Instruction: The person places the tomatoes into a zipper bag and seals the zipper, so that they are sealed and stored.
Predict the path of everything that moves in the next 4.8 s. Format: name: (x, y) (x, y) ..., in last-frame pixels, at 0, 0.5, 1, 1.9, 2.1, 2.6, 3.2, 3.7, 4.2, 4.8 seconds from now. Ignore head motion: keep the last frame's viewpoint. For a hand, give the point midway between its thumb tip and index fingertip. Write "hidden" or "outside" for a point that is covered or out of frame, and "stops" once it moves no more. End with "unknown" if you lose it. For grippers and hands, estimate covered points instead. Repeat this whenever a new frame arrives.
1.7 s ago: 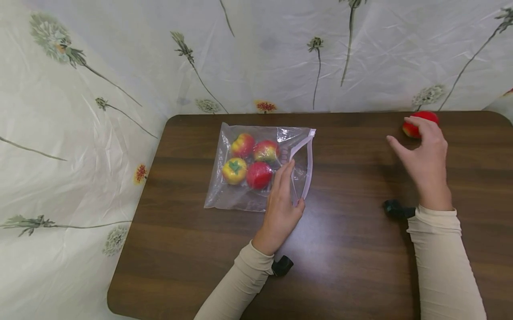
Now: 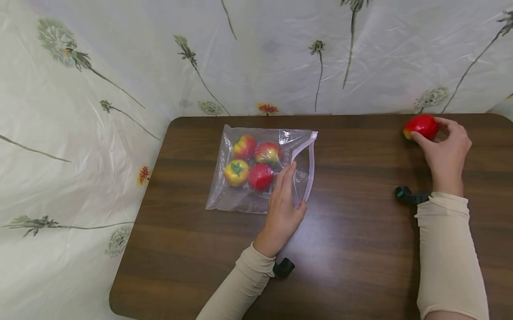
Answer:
red tomato: (421, 128) (410, 132) (384, 137) (340, 150) (331, 156) (318, 162) (301, 169) (293, 169) (293, 172) (281, 170)
right hand: (427, 125) (418, 129) (392, 136) (350, 153) (341, 157) (329, 163) (310, 169) (304, 170) (311, 171) (305, 174)

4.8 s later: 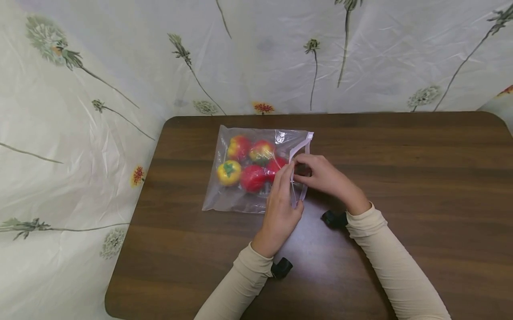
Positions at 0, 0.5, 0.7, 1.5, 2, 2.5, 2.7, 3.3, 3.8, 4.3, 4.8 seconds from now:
red tomato: (277, 169) (272, 170) (271, 169) (267, 167) (267, 167) (267, 167) (267, 167) (273, 167) (289, 159) (302, 149) (304, 148)
clear zipper bag with tomatoes: (256, 171) (255, 171) (254, 172) (250, 172) (249, 172) (250, 172) (250, 172) (254, 172) (274, 164) (292, 166) (298, 167)
left hand: (307, 181) (306, 180) (306, 180) (305, 177) (307, 175) (300, 169) (297, 167) (289, 163) (278, 158) (269, 136) (287, 100)
right hand: (301, 173) (299, 172) (299, 172) (300, 175) (305, 178) (306, 205) (302, 209) (310, 200) (340, 173) (356, 155) (361, 154)

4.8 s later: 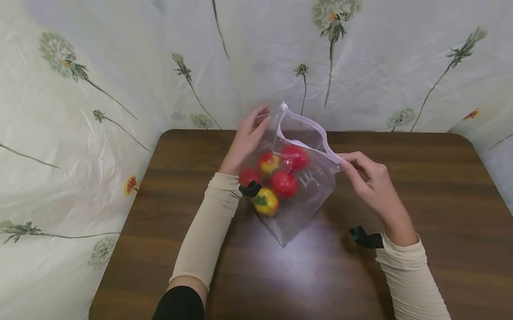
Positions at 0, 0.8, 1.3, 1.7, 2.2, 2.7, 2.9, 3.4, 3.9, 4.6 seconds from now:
red tomato: (294, 158) (301, 166) (299, 177) (298, 180) stops
clear zipper bag with tomatoes: (289, 176) (302, 182) (302, 187) (300, 189) (301, 195) stops
left hand: (279, 115) (269, 128) (255, 143) (253, 148) (258, 149) (258, 149) (259, 149) (262, 149) (264, 150) (266, 150)
right hand: (345, 165) (369, 149) (371, 146) (368, 146) (365, 150) (365, 152) (365, 152) (366, 152) (366, 135) (289, 130)

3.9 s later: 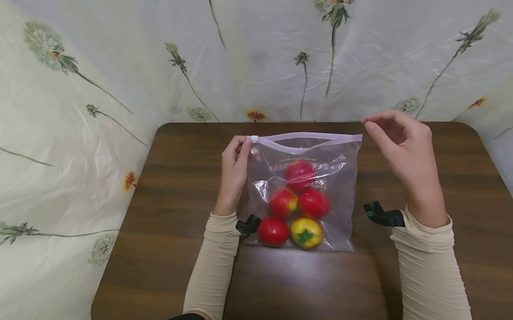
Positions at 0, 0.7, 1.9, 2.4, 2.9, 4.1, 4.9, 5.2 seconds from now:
right hand: (370, 126) (289, 123) (267, 143) (272, 146) (275, 144) (303, 144) (326, 145) (334, 147)

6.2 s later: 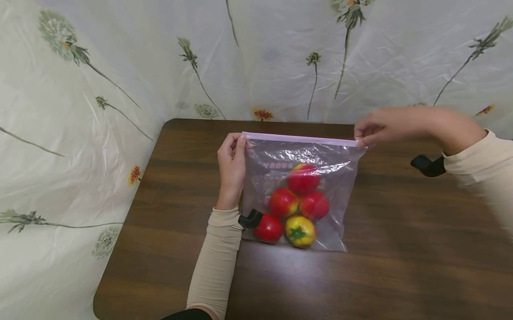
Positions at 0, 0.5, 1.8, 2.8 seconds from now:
red tomato: (303, 179) (307, 180) (315, 184) hidden
clear zipper bag with tomatoes: (300, 191) (303, 192) (311, 202) hidden
left hand: (257, 139) (261, 141) (275, 153) unknown

